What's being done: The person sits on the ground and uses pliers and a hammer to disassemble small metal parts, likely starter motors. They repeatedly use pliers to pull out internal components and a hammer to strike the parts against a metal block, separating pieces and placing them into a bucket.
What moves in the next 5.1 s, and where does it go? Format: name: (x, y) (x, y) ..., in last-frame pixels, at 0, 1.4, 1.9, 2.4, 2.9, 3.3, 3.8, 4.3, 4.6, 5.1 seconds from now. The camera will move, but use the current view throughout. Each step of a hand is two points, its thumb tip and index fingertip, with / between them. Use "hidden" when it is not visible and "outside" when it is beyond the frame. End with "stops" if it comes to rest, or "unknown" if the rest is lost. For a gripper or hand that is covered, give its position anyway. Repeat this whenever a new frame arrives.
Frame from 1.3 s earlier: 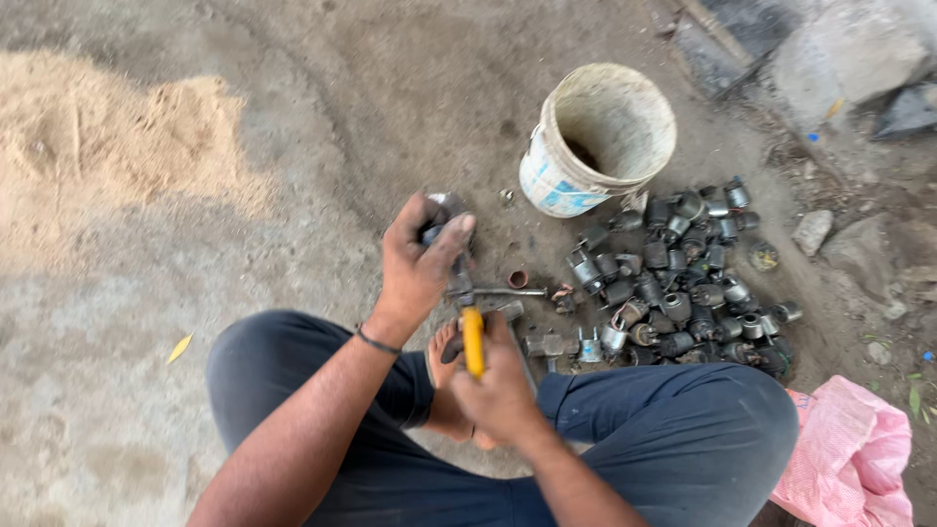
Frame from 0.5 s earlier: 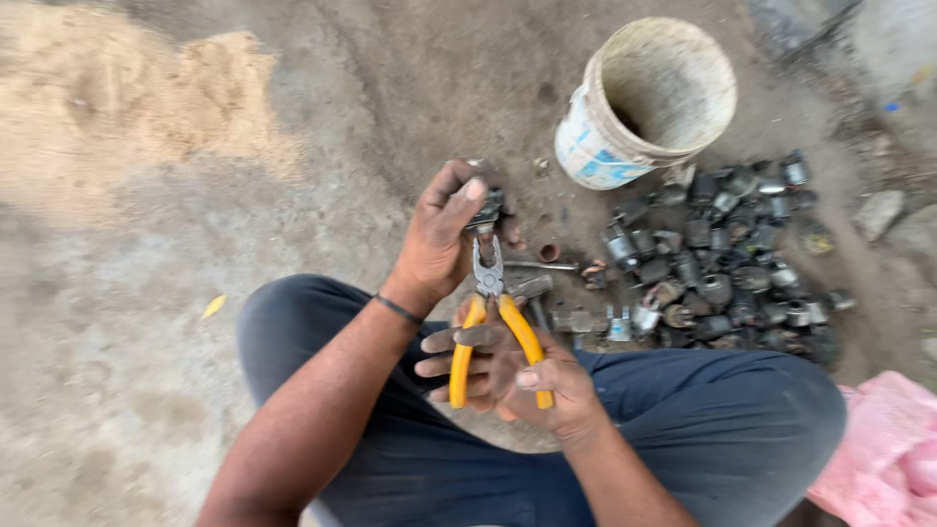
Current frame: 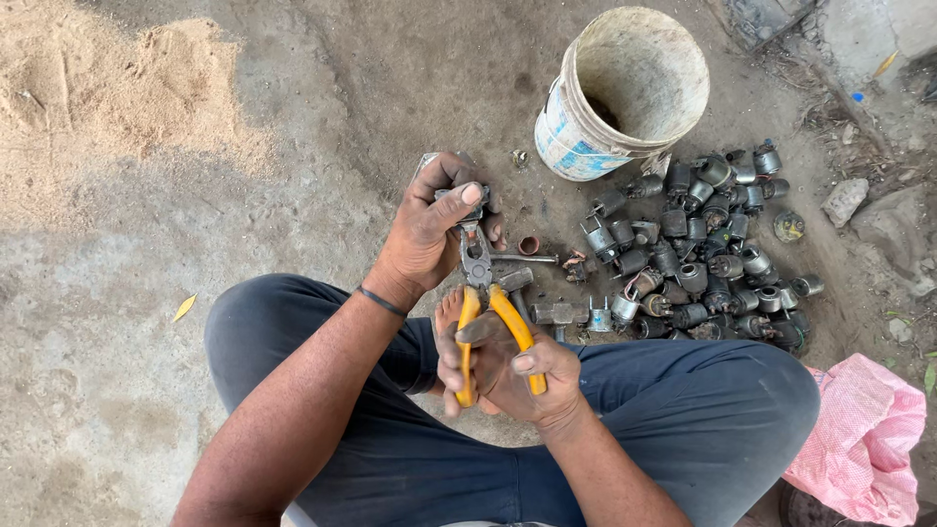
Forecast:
yellow-handled pliers: (483, 302) (481, 289) (479, 299) (485, 302) (479, 283) (482, 304) (480, 314) (485, 288) (477, 304) (473, 307)
left hand: (474, 193)/(464, 191) (493, 189)/(469, 197) (462, 169)/(453, 185) (483, 189)/(464, 197) (489, 182)/(450, 192) (481, 185)/(465, 200) (483, 199)/(466, 205) (502, 204)/(476, 199) (477, 189)/(461, 201) (464, 191)/(459, 199)
right hand: (528, 362)/(463, 338) (466, 338)/(457, 315) (489, 364)/(454, 307) (519, 362)/(464, 338) (471, 327)/(469, 287) (503, 368)/(450, 328) (517, 378)/(452, 341) (466, 325)/(472, 306) (477, 362)/(453, 326) (505, 360)/(439, 331)

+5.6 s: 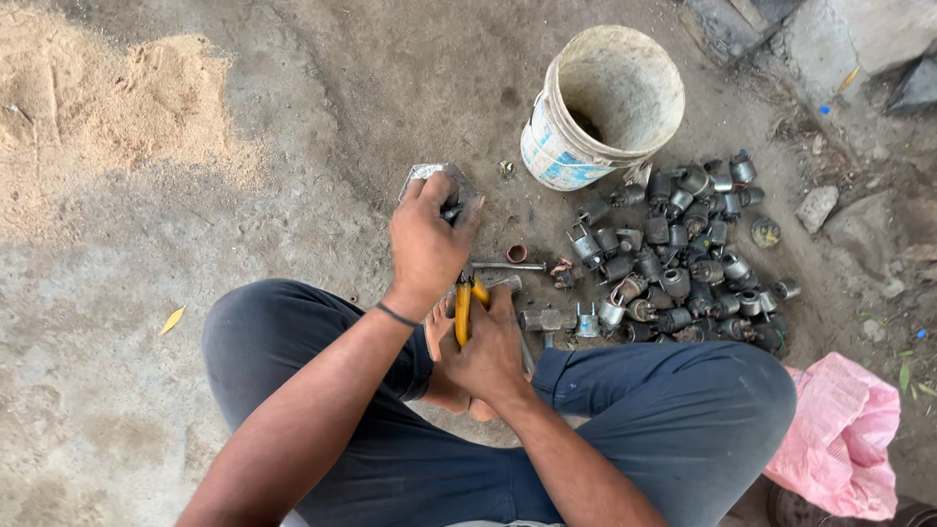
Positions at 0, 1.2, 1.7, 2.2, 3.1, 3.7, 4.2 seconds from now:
yellow-handled pliers: (466, 294) (475, 301) (480, 319) (486, 313) (484, 291) (466, 299) (477, 303)
left hand: (476, 202)/(452, 195) (489, 215)/(463, 209) (462, 197)/(449, 206) (474, 205)/(456, 208) (478, 182)/(458, 191) (465, 180)/(446, 193) (487, 172)/(460, 187)
right hand: (454, 333)/(456, 305) (464, 345)/(470, 317) (491, 381)/(443, 335) (507, 374)/(444, 337) (466, 340)/(464, 305) (511, 354)/(449, 330) (472, 358)/(441, 312)

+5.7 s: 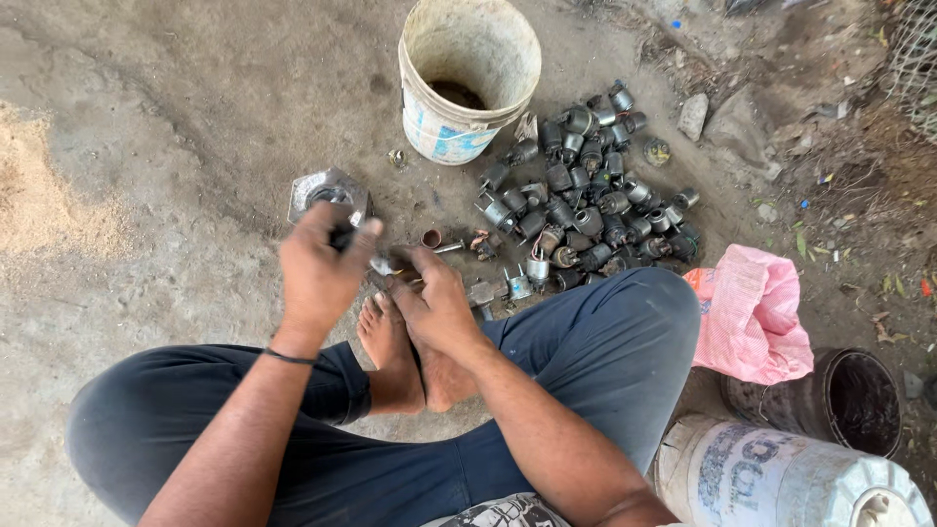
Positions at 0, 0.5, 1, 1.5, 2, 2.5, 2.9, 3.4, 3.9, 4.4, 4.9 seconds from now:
yellow-handled pliers: (406, 272) (397, 248) stops
round black solenoid cap: (346, 236) (385, 250) (388, 247) (393, 248) (408, 264) (413, 250) (416, 248) (406, 243) (403, 242) (394, 239) (397, 236)
left hand: (375, 224)/(351, 219) (413, 252)/(393, 232) (393, 231)/(376, 242) (407, 238)/(391, 235) (428, 255)/(403, 257) (432, 249)/(406, 253) (438, 246)/(404, 252) (424, 231)/(396, 245) (421, 233)/(395, 244) (411, 222)/(386, 239) (410, 224)/(383, 242)
right hand: (397, 285)/(398, 262) (404, 268)/(396, 267) (413, 250)/(413, 237) (422, 235)/(409, 240) (447, 249)/(436, 241) (454, 239)/(442, 237) (451, 256)/(437, 237) (441, 250)/(431, 237) (440, 244)/(434, 237) (433, 241)/(425, 226) (433, 242)/(423, 229)

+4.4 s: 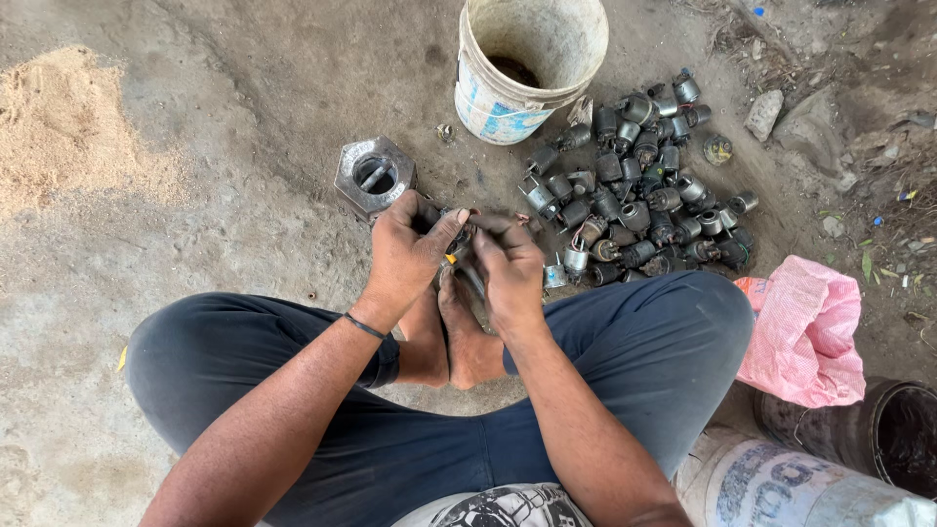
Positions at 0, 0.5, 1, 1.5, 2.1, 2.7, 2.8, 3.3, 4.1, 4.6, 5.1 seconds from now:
round black solenoid cap: (444, 228) (447, 226) (443, 224) (442, 222) (406, 203) (398, 197) (396, 197) (395, 197) (435, 236) (432, 232) (415, 210)
left hand: (463, 214)/(436, 228) (462, 216)/(433, 230) (459, 211)/(432, 224) (464, 213)/(429, 219) (432, 191)/(407, 206) (423, 181)/(399, 205) (422, 180)/(400, 201) (421, 178)/(400, 199) (454, 203)/(430, 211) (467, 220)/(438, 213) (440, 189)/(422, 198)
right hand: (481, 236)/(475, 220) (481, 237)/(472, 223) (483, 230)/(470, 220) (473, 238)/(469, 219) (486, 243)/(478, 222) (475, 252)/(476, 227) (479, 251)/(476, 227) (488, 238)/(476, 231) (458, 250)/(464, 222) (458, 250)/(465, 232) (481, 247)/(482, 237)

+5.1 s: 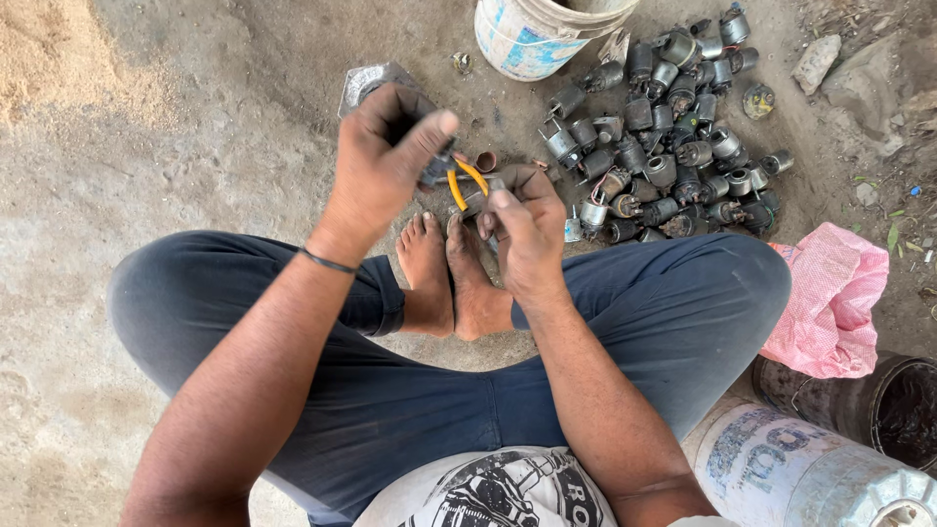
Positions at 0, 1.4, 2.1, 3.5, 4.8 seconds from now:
round black solenoid cap: (425, 146) (505, 175) (470, 189) (188, 101) (281, 191)
left hand: (455, 122)/(433, 133) (472, 148)/(467, 133) (470, 141)/(480, 143) (210, 72)/(221, 88) (297, 193)/(284, 189)
right hand: (497, 193)/(498, 181) (532, 188)/(506, 162) (456, 201)/(472, 174) (368, 201)/(373, 197) (359, 182)/(359, 172)

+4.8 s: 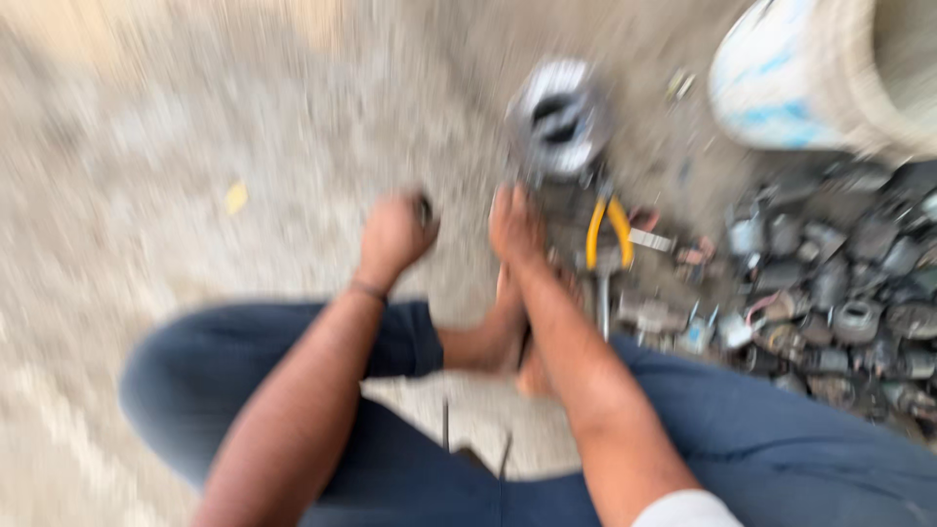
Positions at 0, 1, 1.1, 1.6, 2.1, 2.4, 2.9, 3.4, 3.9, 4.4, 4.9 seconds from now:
round black solenoid cap: (422, 211) (528, 288) (536, 265) (521, 329) (509, 326) (553, 364) (571, 389) (554, 385) (592, 367) (886, 404) hidden
small metal nuts and bushings: hidden hidden hidden (628, 274) (683, 398) hidden hidden hidden hidden hidden hidden
left hand: (436, 219)/(425, 209) (561, 301)/(529, 270) (559, 290)/(537, 264) (492, 326)/(518, 287) (480, 330)/(502, 292) (526, 359)/(563, 344) (535, 364)/(589, 356) (532, 360)/(557, 329) (563, 386)/(589, 347) (553, 343)/(558, 331) (567, 322)/(569, 316)
right hand: (500, 207)/(504, 195) (564, 262)/(546, 270) (581, 257)/(561, 262) (701, 258)/(635, 250) (717, 361)/(679, 363) (607, 397)/(608, 370) (639, 407)/(599, 366) (615, 401)/(591, 372) (609, 382)/(616, 351) (922, 443)/(922, 406) outside

